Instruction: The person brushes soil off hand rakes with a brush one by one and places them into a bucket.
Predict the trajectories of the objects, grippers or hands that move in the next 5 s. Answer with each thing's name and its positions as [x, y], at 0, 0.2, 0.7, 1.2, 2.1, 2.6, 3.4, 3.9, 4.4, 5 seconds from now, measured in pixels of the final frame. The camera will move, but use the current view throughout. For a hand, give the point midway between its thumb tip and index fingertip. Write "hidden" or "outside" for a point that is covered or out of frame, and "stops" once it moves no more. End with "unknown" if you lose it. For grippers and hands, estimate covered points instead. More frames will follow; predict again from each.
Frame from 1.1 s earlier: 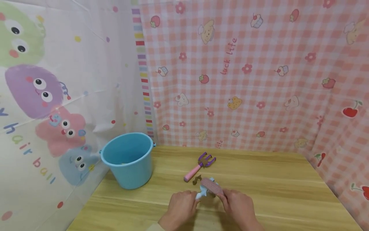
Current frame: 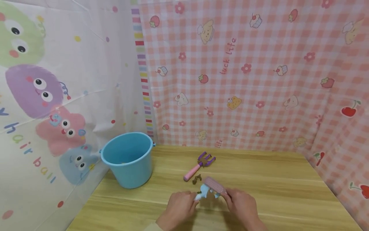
pink brush: [219, 188] [220, 188] [217, 189] [218, 189] [221, 186] [218, 187] [228, 185] [215, 189] [219, 187] [222, 188]
right hand: [219, 190] [220, 190] [219, 190] [220, 190] [222, 188] [220, 188] [227, 188] [217, 190] [220, 190] [222, 192]

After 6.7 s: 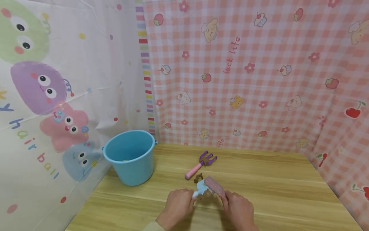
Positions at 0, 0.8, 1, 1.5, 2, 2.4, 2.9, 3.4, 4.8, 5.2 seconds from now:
pink brush: [217, 188] [217, 183] [219, 185] [220, 183] [222, 181] [226, 176] [226, 182] [217, 184] [229, 182] [226, 180]
left hand: [191, 196] [190, 191] [190, 192] [190, 192] [190, 192] [190, 192] [192, 194] [194, 195] [190, 191] [190, 188]
right hand: [219, 192] [221, 186] [220, 188] [221, 185] [223, 185] [225, 179] [226, 184] [218, 186] [229, 185] [227, 185]

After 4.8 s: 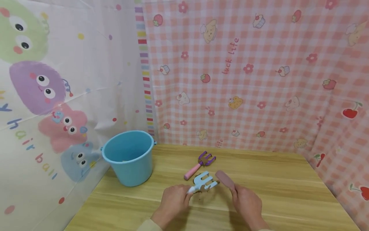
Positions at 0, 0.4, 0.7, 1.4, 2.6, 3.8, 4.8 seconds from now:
pink brush: [228, 182] [225, 180] [229, 182] [225, 182] [216, 183] [213, 186] [211, 186]
right hand: [228, 185] [226, 185] [228, 186] [225, 186] [217, 187] [215, 191] [213, 189]

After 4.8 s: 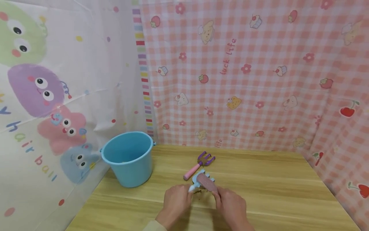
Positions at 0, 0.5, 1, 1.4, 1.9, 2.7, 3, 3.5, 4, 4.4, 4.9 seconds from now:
pink brush: [210, 185] [215, 184] [209, 185] [211, 185] [217, 182] [211, 181] [210, 183] [217, 181] [212, 184] stops
right hand: [212, 189] [218, 190] [212, 189] [213, 190] [218, 189] [214, 187] [212, 188] [219, 186] [213, 189] stops

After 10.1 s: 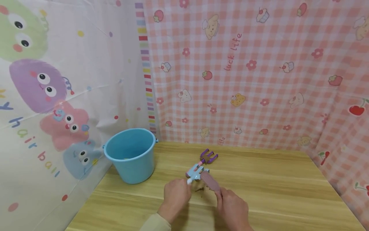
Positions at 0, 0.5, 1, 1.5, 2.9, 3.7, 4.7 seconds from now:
pink brush: [213, 184] [214, 182] [209, 184] [212, 178] [221, 174] [217, 175] [211, 182]
right hand: [216, 190] [215, 187] [212, 188] [215, 184] [223, 179] [218, 180] [215, 186]

